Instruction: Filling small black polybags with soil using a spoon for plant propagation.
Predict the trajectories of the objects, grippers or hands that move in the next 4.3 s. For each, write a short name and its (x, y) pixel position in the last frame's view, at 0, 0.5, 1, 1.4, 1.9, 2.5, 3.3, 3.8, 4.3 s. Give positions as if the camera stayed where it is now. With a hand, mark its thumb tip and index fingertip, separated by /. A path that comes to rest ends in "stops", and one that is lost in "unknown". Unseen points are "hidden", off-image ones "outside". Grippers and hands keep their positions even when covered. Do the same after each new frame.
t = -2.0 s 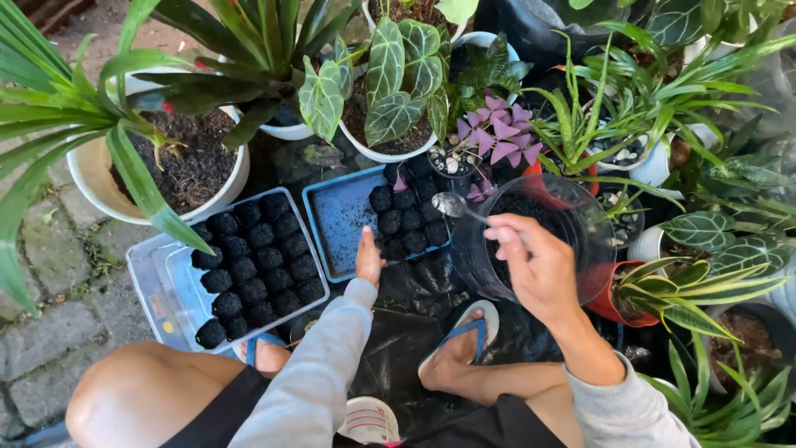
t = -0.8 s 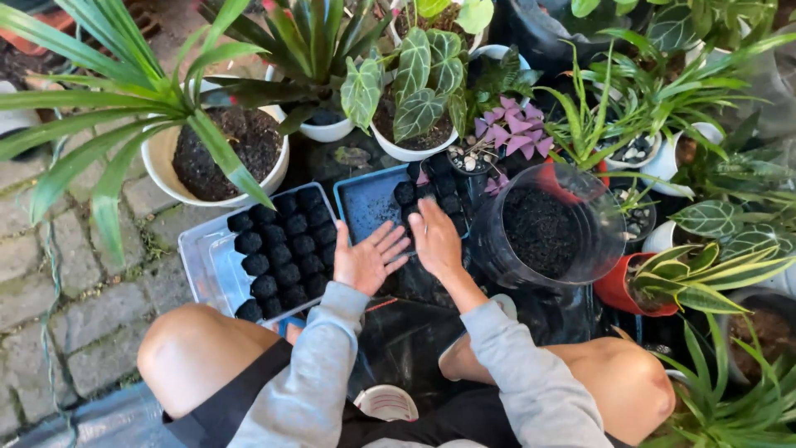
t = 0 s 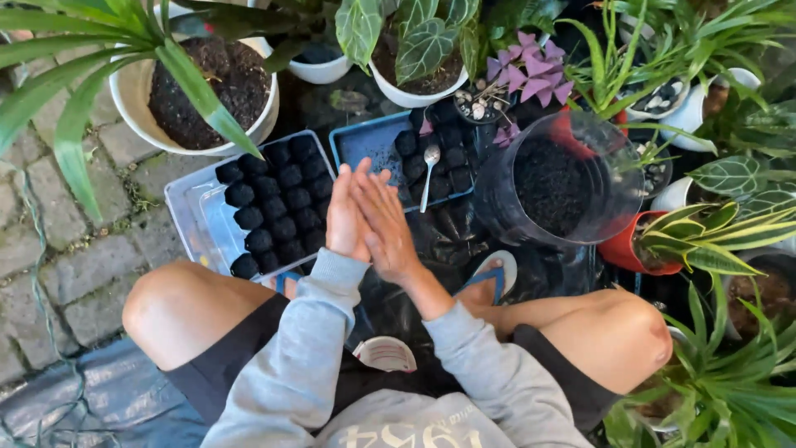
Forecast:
small black polybag: hidden hidden hidden hidden (384, 234) (376, 185) (399, 175) (395, 183) (397, 185)
left hand: (343, 171)/(367, 160) (339, 175)/(333, 166) (341, 177)/(331, 170) (349, 184)/(338, 174) (347, 191)/(337, 178) (352, 185)/(345, 175) (382, 189)/(378, 188) stops
right hand: (365, 235)/(354, 188) (389, 248)/(389, 245) (382, 245)/(385, 236) (384, 243)/(385, 236) (390, 239)/(392, 236) (399, 185)/(398, 181) (414, 180)/(417, 184) (395, 195)/(406, 184) (415, 184)/(416, 179)

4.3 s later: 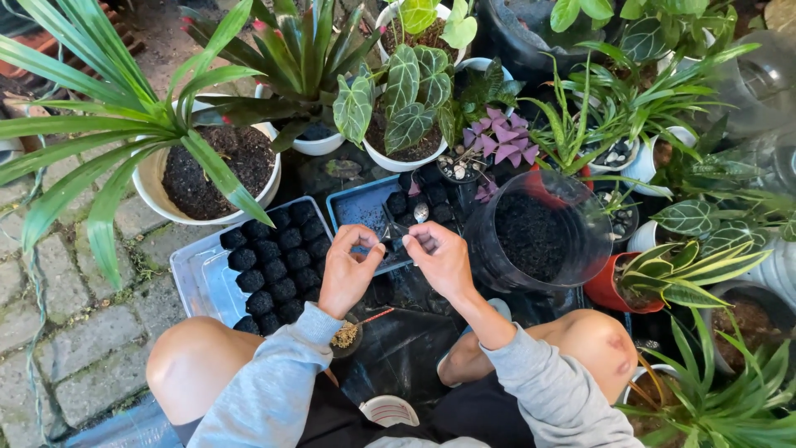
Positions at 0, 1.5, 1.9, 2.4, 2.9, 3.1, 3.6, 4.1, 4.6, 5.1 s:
left hand: (380, 246)/(377, 246) (379, 237)/(376, 219) (374, 235)/(381, 220) (368, 235)/(388, 221) (368, 234)/(387, 207) (356, 230)/(367, 203) (360, 225)/(373, 225) (369, 230)/(376, 222) (364, 225)/(361, 205) (382, 245)/(381, 213)
right hand: (407, 240)/(407, 236) (417, 225)/(423, 215) (410, 233)/(410, 222) (398, 245)/(395, 232) (396, 256)/(392, 247) (403, 251)/(399, 246) (397, 262)/(391, 251) (417, 228)/(415, 224) (390, 253)/(385, 257) (398, 241)/(400, 232)

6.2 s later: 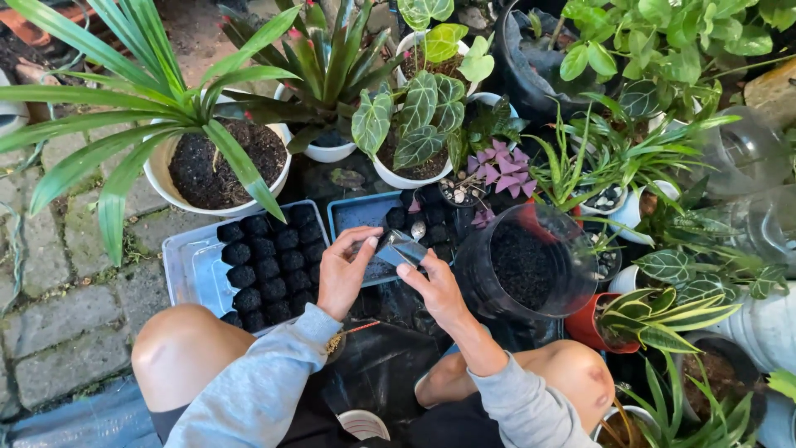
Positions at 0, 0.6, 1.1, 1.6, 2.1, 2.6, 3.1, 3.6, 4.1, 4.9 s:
metal spoon: (417, 236) (417, 236) (417, 236) (417, 236) (417, 236) (411, 240) (429, 216) (584, 219) (562, 230) (537, 242)
small black polybag: (400, 250) (391, 253) (376, 262) (371, 271) (367, 245) (360, 242) (359, 246) (360, 256) (375, 258) (381, 257)
left hand: (372, 239)/(381, 228) (367, 234)/(374, 217) (359, 234)/(385, 236) (353, 235)/(386, 246) (336, 225)/(363, 235) (327, 223)/(348, 235) (335, 221)/(354, 245) (345, 229)/(379, 246) (362, 231)/(391, 250) (366, 229)/(389, 252)
right hand: (395, 268)/(392, 259) (376, 290)/(380, 259) (367, 300)/(380, 277) (418, 262)/(421, 254) (415, 260)/(421, 256) (405, 269)/(417, 272) (449, 235)/(447, 240) (596, 205)/(591, 202) (546, 243)/(543, 243) (534, 248)/(520, 248)

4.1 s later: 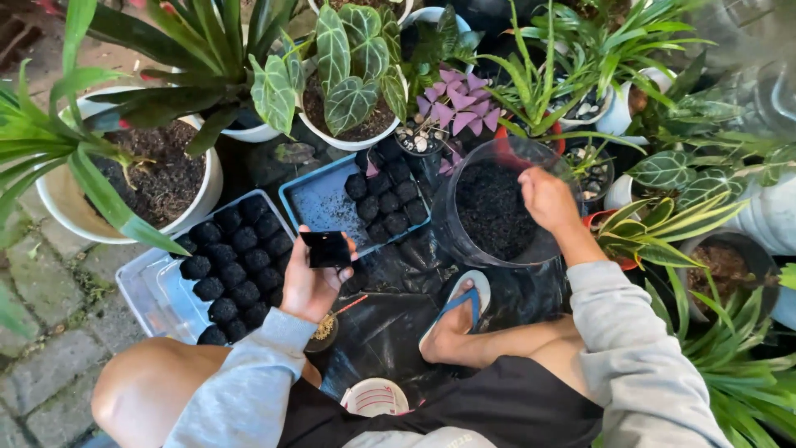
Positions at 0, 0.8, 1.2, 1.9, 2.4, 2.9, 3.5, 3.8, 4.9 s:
metal spoon: (507, 199) (495, 202) (503, 197) (417, 230) (261, 328) outside hidden hidden hidden
small black polybag: (327, 250) (333, 248) (338, 246) (350, 243) (341, 246) (338, 246) (332, 250) stops
left hand: (304, 225)/(344, 236) (307, 222)/(341, 241) (311, 221)/(334, 243) (316, 224)/(346, 242) (312, 228)/(337, 242) (305, 224)/(336, 245) (305, 224)/(327, 244) (313, 228)/(337, 231) (301, 227)/(329, 219)
right hand: (524, 179)/(522, 179) (512, 187)/(497, 190) (539, 173)/(522, 170) (521, 158)/(496, 157) (435, 179)/(412, 189) (366, 245)/(357, 253) (343, 296)/(339, 290) stops

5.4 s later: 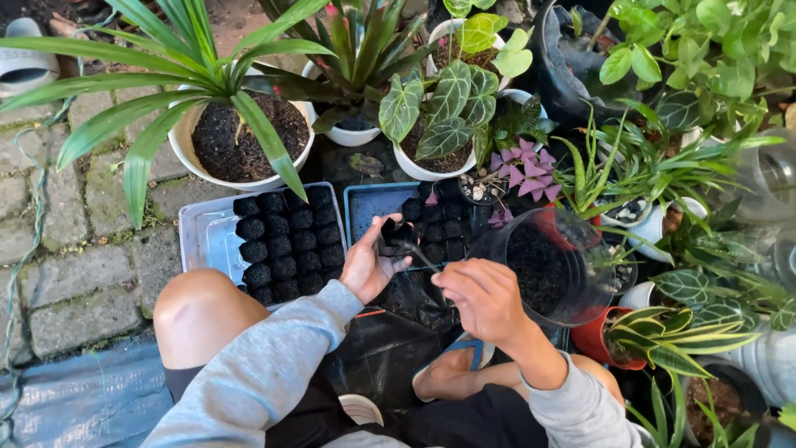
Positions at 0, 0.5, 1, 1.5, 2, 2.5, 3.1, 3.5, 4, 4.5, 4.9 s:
metal spoon: (418, 253) (424, 251) (417, 250) (428, 236) (472, 226) (554, 237) (529, 245) (558, 241) (521, 230) (460, 235) (455, 236)
small black polybag: (396, 238) (400, 243) (400, 240) (403, 240) (401, 242) (403, 247) (409, 247) (407, 246) (411, 250) stops
left hand: (378, 217)/(402, 217) (383, 223)/(406, 224) (381, 222)/(403, 220) (384, 222)/(403, 223) (386, 223)/(404, 221) (386, 225)/(408, 229) (392, 226)/(414, 230) (390, 226)/(411, 227) (396, 229)/(409, 234) stops
right hand: (445, 287)/(434, 281) (448, 280)/(440, 277) (438, 281)/(433, 275) (447, 268)/(441, 263) (519, 243)/(502, 272) (581, 233)/(571, 229) (554, 241)/(540, 238) (601, 245)/(590, 238) (588, 225)/(569, 220) (515, 217)/(495, 219) (509, 217)/(487, 221)

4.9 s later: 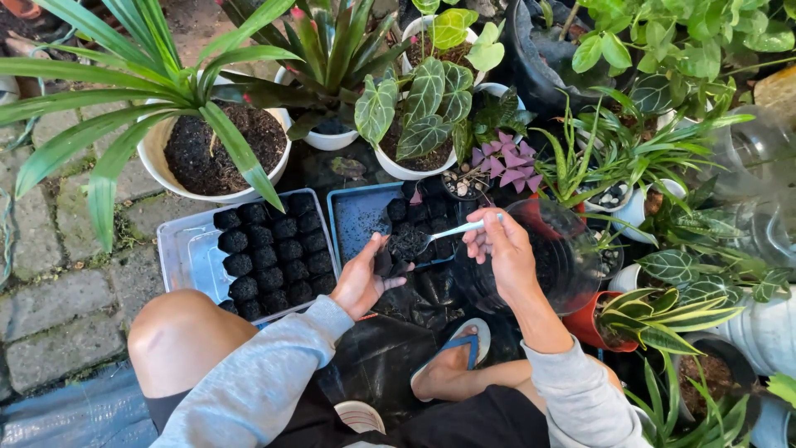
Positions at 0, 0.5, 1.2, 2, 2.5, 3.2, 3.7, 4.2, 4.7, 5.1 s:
metal spoon: (438, 235) (443, 234) (435, 236) (441, 238) (416, 254) (404, 254) (405, 250) (393, 263) (395, 257) (398, 258)
small black polybag: (393, 256) (395, 255) (395, 254) (389, 251) (393, 253) (379, 247) stops
left hand: (380, 235)/(396, 239) (377, 235)/(390, 236) (376, 235)/(393, 236) (371, 233)/(388, 234) (377, 233)/(391, 232) (357, 225)/(380, 223) (361, 231)/(372, 232) (360, 230)/(373, 227) (364, 230)/(379, 227) (364, 228)/(383, 233)
right hand: (490, 213)/(469, 218) (496, 213)/(475, 217) (480, 223)/(460, 226) (487, 256)/(467, 253) (445, 275)/(434, 272) (437, 288)/(426, 282) (432, 286)/(423, 281) (427, 295)/(415, 289) (420, 289)/(414, 282) (432, 288)/(419, 282)

